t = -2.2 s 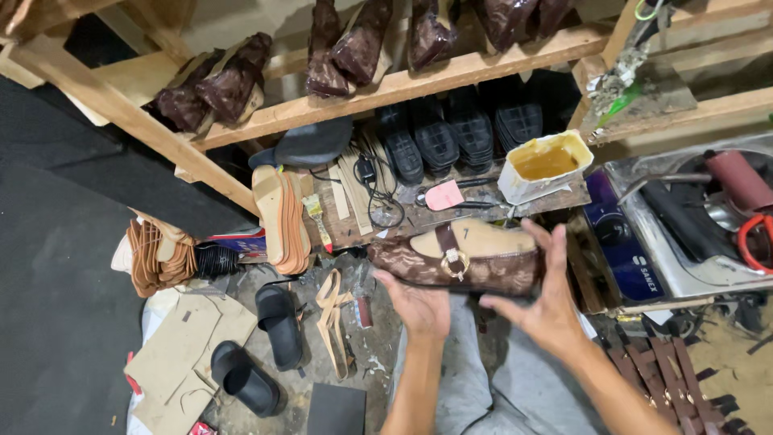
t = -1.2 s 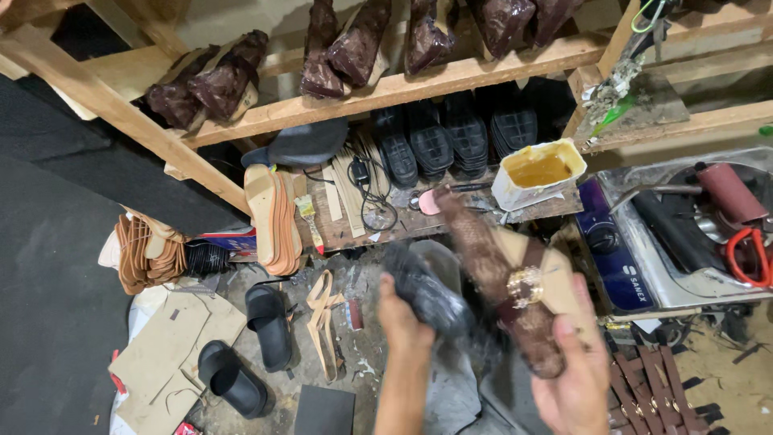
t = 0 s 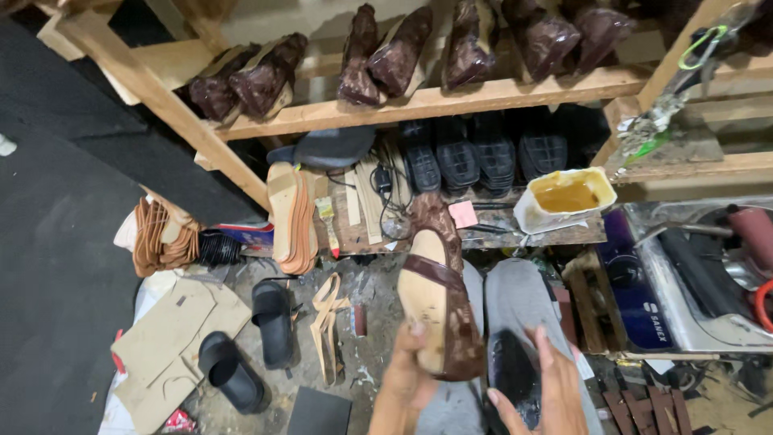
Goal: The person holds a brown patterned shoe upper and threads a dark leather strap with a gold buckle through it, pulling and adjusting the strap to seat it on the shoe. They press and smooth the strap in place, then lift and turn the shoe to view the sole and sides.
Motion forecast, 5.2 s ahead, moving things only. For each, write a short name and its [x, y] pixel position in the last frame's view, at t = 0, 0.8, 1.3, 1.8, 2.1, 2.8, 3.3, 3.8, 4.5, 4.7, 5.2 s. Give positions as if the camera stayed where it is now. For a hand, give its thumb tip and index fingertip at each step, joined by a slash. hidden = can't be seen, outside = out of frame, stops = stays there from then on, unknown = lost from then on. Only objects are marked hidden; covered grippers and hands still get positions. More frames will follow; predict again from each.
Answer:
brown patterned shoe with buckled strap: [440, 290] [418, 289] [405, 294] [408, 332] [406, 326] [439, 300] [486, 260] [288, 104] [314, 56] [316, 64] [315, 68]
black rubber sole: [513, 377] [544, 364] [556, 362] [540, 336] [476, 231] hidden hidden hidden hidden hidden hidden
left hand: [425, 328]/[445, 299] [358, 310]/[385, 297] [374, 300]/[394, 294] [413, 353]/[386, 323] [423, 369]/[374, 333] [448, 359]/[416, 313] [422, 313]/[423, 282] [243, 161]/[275, 134] [287, 84]/[312, 60] [296, 70]/[310, 44] [286, 99]/[313, 61]
right hand: [496, 397]/[543, 334] [545, 395]/[608, 336] [547, 406]/[629, 348] [555, 350]/[604, 294] [478, 217]/[515, 173] [467, 298]/[488, 244] [566, 286]/[623, 222] [612, 275]/[560, 292] [615, 275]/[550, 299] [611, 277]/[551, 297] [609, 282]/[552, 299]

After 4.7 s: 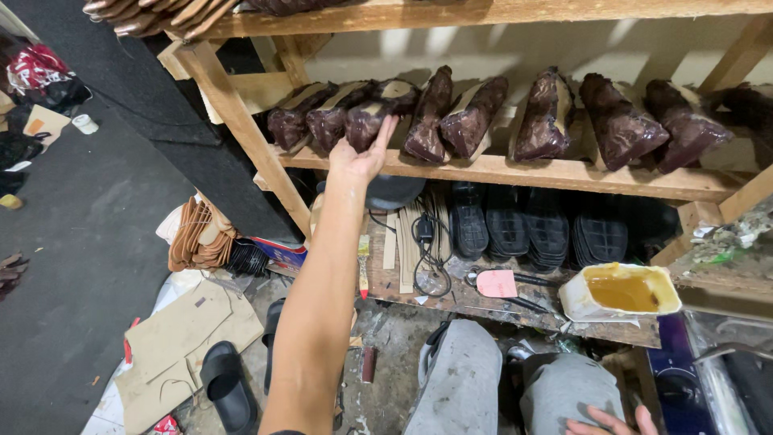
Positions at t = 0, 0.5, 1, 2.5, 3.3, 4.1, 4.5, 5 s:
brown patterned shoe with buckled strap: [380, 114] [378, 116] [378, 115] [452, 388] [522, 430] outside outside outside
left hand: [361, 116]/[380, 95] [345, 138]/[379, 110] [340, 128]/[375, 109] [409, 392]/[453, 387] [482, 424]/[509, 395] outside/[509, 411] outside/[501, 405] outside/[493, 412]
right hand: [639, 389]/[570, 394] [636, 394]/[570, 396] [635, 395]/[582, 403] [657, 325]/[628, 305] outside outside outside outside

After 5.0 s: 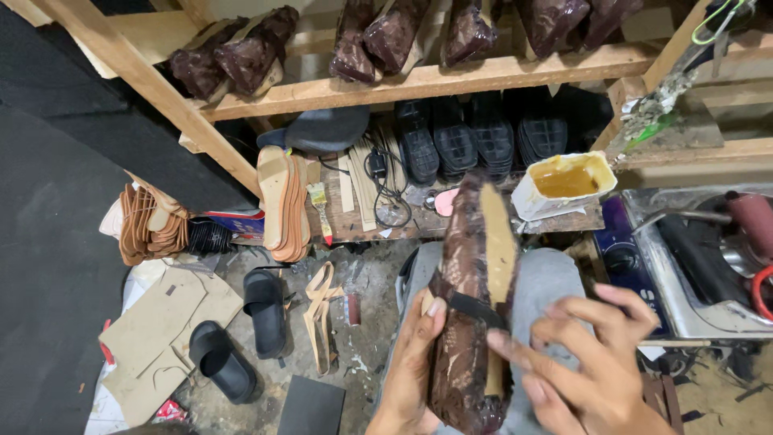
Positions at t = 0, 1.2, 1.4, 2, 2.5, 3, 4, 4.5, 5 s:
brown patterned shoe with buckled strap: [476, 304] [466, 338] [487, 338] [495, 340] [495, 340] [498, 338] [464, 318] [472, 298] [483, 251]
left hand: [434, 311]/[453, 290] [451, 360]/[424, 325] [453, 361]/[440, 342] [456, 386]/[447, 364] [454, 385]/[446, 368] [454, 383]/[447, 368] [434, 341]/[417, 323] [423, 329]/[454, 285] [395, 308]/[400, 268]
right hand: [517, 368]/[495, 330] [563, 313]/[544, 268] [575, 367]/[531, 307] [552, 377]/[533, 325] [544, 388]/[521, 345] [526, 395]/[504, 360] [512, 332]/[496, 286] [531, 266]/[474, 232] [555, 242]/[543, 176]

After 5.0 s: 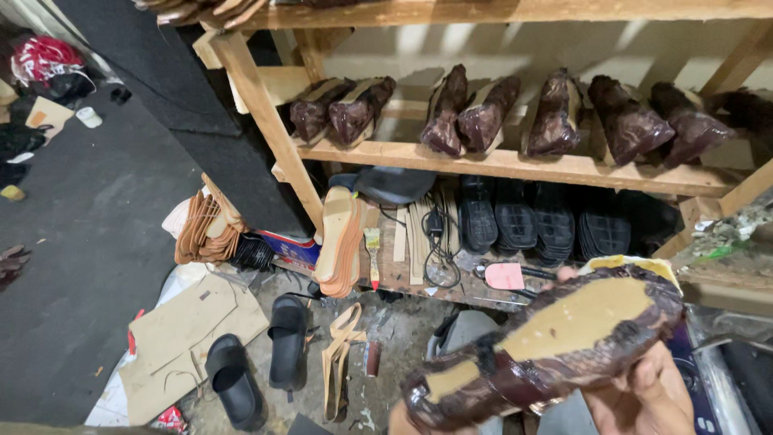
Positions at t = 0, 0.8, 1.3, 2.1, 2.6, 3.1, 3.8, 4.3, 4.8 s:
brown patterned shoe with buckled strap: [543, 344] [398, 101] [397, 131] stops
brown patterned shoe upper on wooden last: [444, 111] [444, 111] [444, 111] [485, 100] [461, 221] [515, 379] outside [499, 404] [500, 415]
left hand: [451, 383]/[456, 341] [402, 112]/[377, 110] [403, 130]/[362, 115] [482, 104]/[461, 91] [429, 247]/[464, 233] [497, 394]/[487, 348] outside/[430, 423] outside/[466, 377] outside/[457, 385]
right hand: [636, 361]/[620, 287] [669, 378]/[629, 362] [688, 382]/[622, 357] [684, 393]/[623, 384] [615, 413]/[684, 396] outside/[613, 387] outside/[681, 428] outside outside

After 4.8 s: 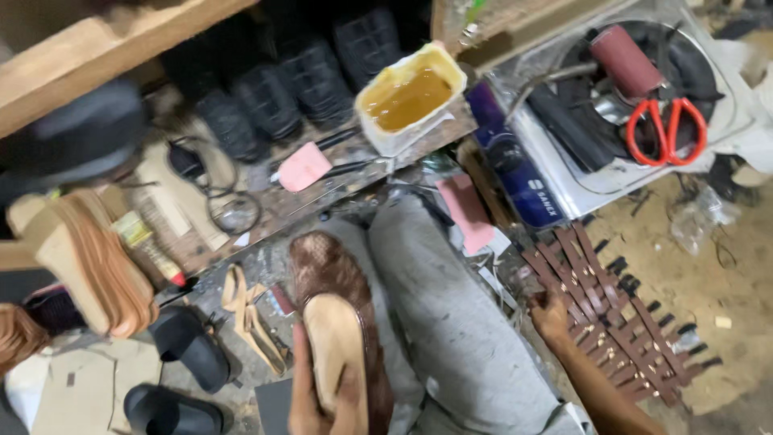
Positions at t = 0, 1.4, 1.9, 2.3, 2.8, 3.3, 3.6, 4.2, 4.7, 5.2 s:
brown patterned shoe upper on wooden last: [338, 338] [356, 372] [352, 421] outside outside outside outside outside outside [344, 385]
dark leather strap with gold buckle: hidden [641, 326] [462, 325] [357, 345] [337, 291] [306, 304] [327, 304] [299, 368] [337, 331] [384, 268]
dark leather strap with gold buckle: hidden [637, 298] [424, 304] [319, 332] [185, 227] [175, 235] stops
left hand: [350, 364]/[299, 325] [354, 407]/[316, 374] [401, 406]/[336, 381] [341, 386]/[304, 341] [191, 233]/[208, 225] [312, 305]/[303, 292] [347, 408]/[268, 378] [265, 384]/[275, 359] [297, 364]/[307, 333] [378, 408]/[309, 370]
right hand: [527, 290]/[535, 266] [650, 286]/[669, 262] [405, 264]/[416, 146] [291, 306]/[285, 197] [321, 268]/[322, 168] [313, 277]/[305, 178] [368, 322]/[356, 224] [423, 273]/[382, 209] [398, 306]/[388, 233] [434, 277]/[428, 188]

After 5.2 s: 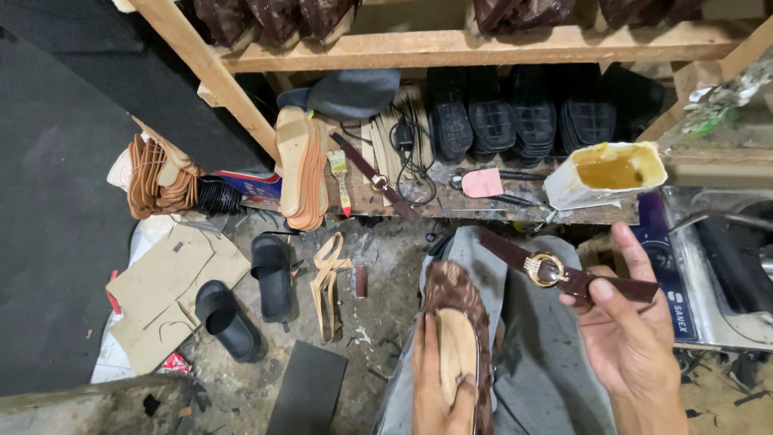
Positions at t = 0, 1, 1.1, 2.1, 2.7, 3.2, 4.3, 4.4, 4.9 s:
brown patterned shoe upper on wooden last: [458, 344] [470, 320] [470, 320] [491, 234] [478, 235] [472, 232] [471, 232] [469, 232] [462, 233]
dark leather strap with gold buckle: [550, 271] [477, 281] [476, 286] [487, 255] [471, 262] stops
left hand: [466, 382]/[426, 321] [429, 277]/[430, 285] [425, 280]/[427, 291] [442, 248]/[454, 231] [427, 244]/[446, 231] [411, 235]/[434, 230] [417, 236]/[445, 224] [416, 236]/[445, 224] [416, 240]/[435, 238]
right hand: [601, 290]/[616, 232] [524, 287]/[544, 245] [523, 292]/[539, 250] [526, 267]/[567, 206] [502, 276]/[548, 217] [502, 273]/[551, 223] [511, 269]/[543, 221] stops

